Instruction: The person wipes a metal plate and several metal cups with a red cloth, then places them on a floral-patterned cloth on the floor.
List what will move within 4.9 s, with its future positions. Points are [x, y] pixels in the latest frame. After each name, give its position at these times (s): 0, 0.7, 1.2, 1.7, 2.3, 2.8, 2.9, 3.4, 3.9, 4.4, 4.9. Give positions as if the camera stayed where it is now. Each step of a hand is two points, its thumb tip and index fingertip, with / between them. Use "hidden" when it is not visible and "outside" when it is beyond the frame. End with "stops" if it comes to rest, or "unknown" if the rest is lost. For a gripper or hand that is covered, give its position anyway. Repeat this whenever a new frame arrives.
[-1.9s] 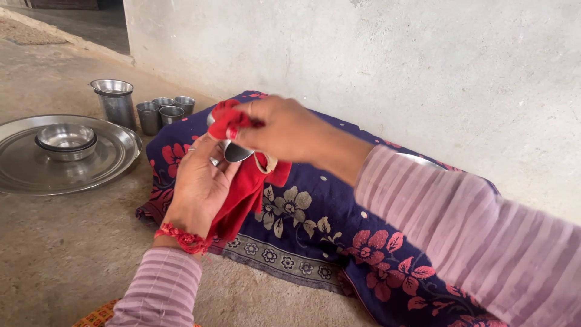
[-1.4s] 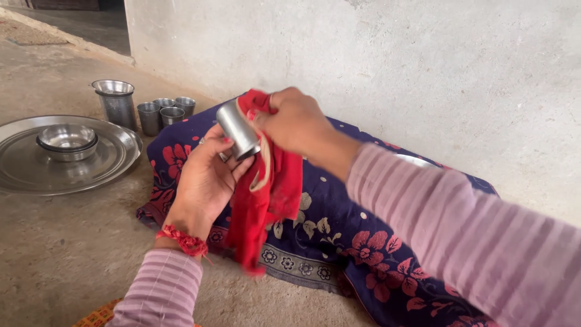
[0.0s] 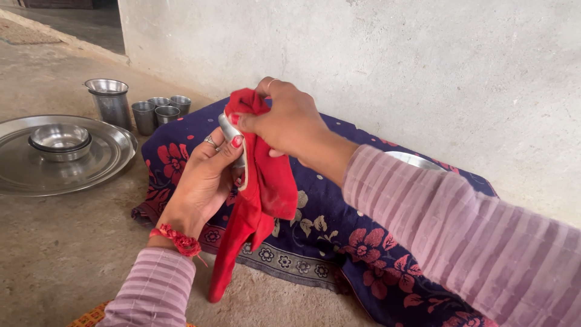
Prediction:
small steel cup: [232, 134] [235, 140] [241, 143] [233, 144] [232, 144] [234, 143] [234, 144] [233, 146] [230, 142] [231, 136] [204, 120]
red cloth: [261, 186] [255, 183] [266, 195] [258, 186] [263, 188] [263, 187] [262, 187] [261, 191] [256, 185] [259, 184] [241, 185]
left hand: [237, 139]/[242, 135] [245, 156]/[233, 125] [250, 155]/[238, 123] [249, 154]/[233, 122] [246, 153]/[230, 121] [246, 153]/[232, 124] [247, 154]/[234, 125] [247, 157]/[235, 125] [243, 152]/[231, 120] [244, 151]/[232, 121] [196, 116]/[209, 122]
right hand: [236, 119]/[260, 90] [254, 118]/[260, 121] [258, 117]/[263, 106] [249, 120]/[255, 112] [248, 121]/[254, 108] [253, 117]/[257, 104] [252, 118]/[257, 107] [251, 122]/[254, 109] [242, 116]/[248, 105] [251, 114]/[258, 106] [229, 129]/[239, 115]

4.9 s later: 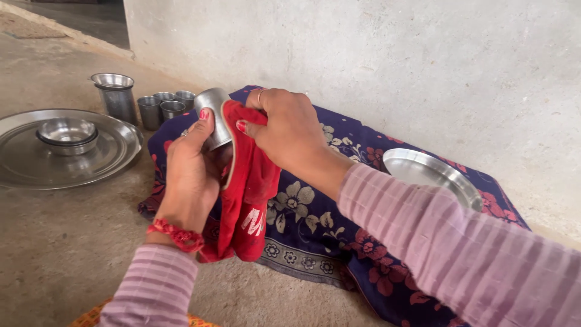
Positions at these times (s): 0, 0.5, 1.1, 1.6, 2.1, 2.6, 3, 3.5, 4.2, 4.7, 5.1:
small steel cup: [214, 116] [213, 132] [232, 148] [247, 162] [249, 139] [245, 135] [278, 156] [379, 139] [453, 167] [447, 182] [443, 186]
red cloth: [248, 182] [243, 186] [246, 212] [270, 211] [266, 213] [267, 222] [272, 264] [272, 264] [272, 264] [272, 264] hidden
left hand: [207, 112]/[219, 118] [198, 114]/[219, 118] [206, 120]/[239, 122] [243, 135]/[259, 134] [219, 129]/[247, 133] [228, 124]/[237, 118] [255, 133]/[269, 145] [372, 129]/[364, 139] [448, 155]/[441, 169] [442, 178]/[421, 168] [443, 184]/[423, 182]
right hand: [240, 125]/[250, 111] [232, 126]/[228, 105] [227, 155]/[219, 132] [271, 140]/[271, 125] [279, 155]/[286, 142] [276, 180]/[285, 152] [272, 184]/[293, 124] [379, 162]/[399, 111] [448, 177]/[472, 157] [440, 190]/[461, 175] [437, 194]/[448, 180]

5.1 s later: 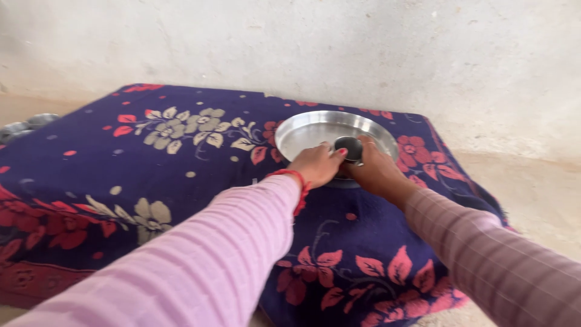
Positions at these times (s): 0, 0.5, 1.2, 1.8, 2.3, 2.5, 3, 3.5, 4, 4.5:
small steel cup: [348, 152] [346, 160] [338, 160] [347, 158] [365, 181] [368, 180] [383, 174] [376, 158] [395, 161] [442, 163]
left hand: [344, 150]/[328, 152] [338, 187]/[320, 186] [334, 186]/[317, 188] [331, 190]/[319, 192] [323, 195]/[312, 196] [336, 194]/[321, 196] [370, 173]/[353, 167] [378, 171]/[366, 160] [385, 170]/[387, 154] [362, 172]/[348, 150]
right hand: [339, 165]/[354, 143] [340, 170]/[362, 139] [333, 177]/[355, 142] [346, 184]/[344, 173] [358, 218]/[353, 194] [356, 226]/[358, 191] [355, 223]/[366, 190] [358, 222]/[368, 189] [359, 221]/[367, 190] [359, 221]/[363, 192]

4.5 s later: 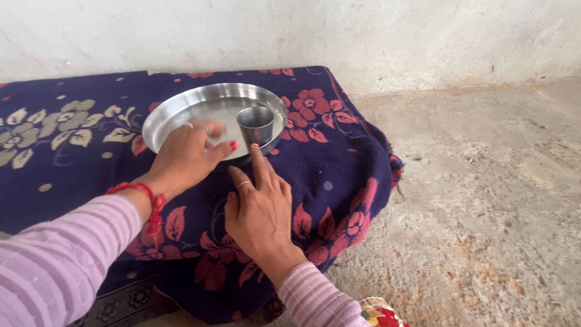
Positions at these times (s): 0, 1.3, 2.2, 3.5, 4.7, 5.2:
steel plate with raised rim: [215, 123] [248, 121] [260, 115] [244, 115] hidden hidden
left hand: [236, 142]/[218, 121] [262, 161]/[268, 155] [307, 126]/[285, 98] [165, 139]/[154, 113] outside outside
right hand: [235, 198]/[234, 166] [265, 178]/[284, 141] [290, 162]/[309, 131] [183, 205]/[172, 150] outside outside

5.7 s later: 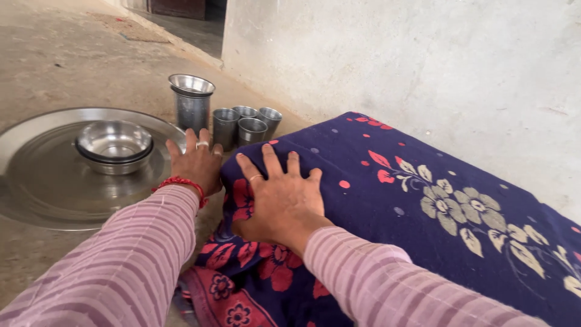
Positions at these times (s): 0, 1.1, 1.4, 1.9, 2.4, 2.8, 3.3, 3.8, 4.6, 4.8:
small steel bowl: [114, 158] [114, 158] hidden hidden hidden hidden [137, 174] [124, 154] hidden hidden
small steel bowl: [114, 142] [114, 142] [114, 142] hidden hidden hidden [139, 166] [132, 141] outside outside
left hand: [215, 178]/[216, 146] [199, 132]/[197, 116] [191, 126]/[191, 108] [186, 140]/[183, 126] [185, 129]/[182, 116] [165, 136]/[131, 127] [176, 172]/[138, 140] [184, 151]/[119, 109] outside outside
right hand: [235, 234]/[243, 155] [241, 236]/[244, 156] [238, 236]/[249, 151] [240, 238]/[251, 152] [248, 233]/[256, 150] [230, 215]/[249, 144] [233, 217]/[247, 156] [247, 241]/[258, 153] outside outside

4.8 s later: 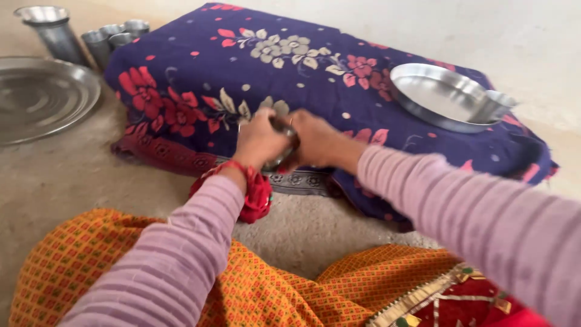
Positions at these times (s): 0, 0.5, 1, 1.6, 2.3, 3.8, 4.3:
small steel bowl: [282, 145] [273, 155] [280, 131] [262, 118] [252, 111] [253, 129] [264, 133]
small steel bowl: [279, 139] [275, 149] [271, 130] [252, 119] [245, 112] [181, 148] [181, 148]
left hand: [294, 130]/[273, 112] [293, 151]/[269, 128] [282, 109]/[270, 115] [253, 84]/[270, 101] [240, 79]/[252, 90] [242, 133]/[228, 120] [255, 160]/[248, 157]
right hand: [283, 175]/[276, 126] [280, 185]/[275, 132] [268, 155]/[280, 95] [250, 126]/[268, 93] [245, 111]/[260, 82] [242, 137]/[266, 106] [254, 142]/[275, 110]

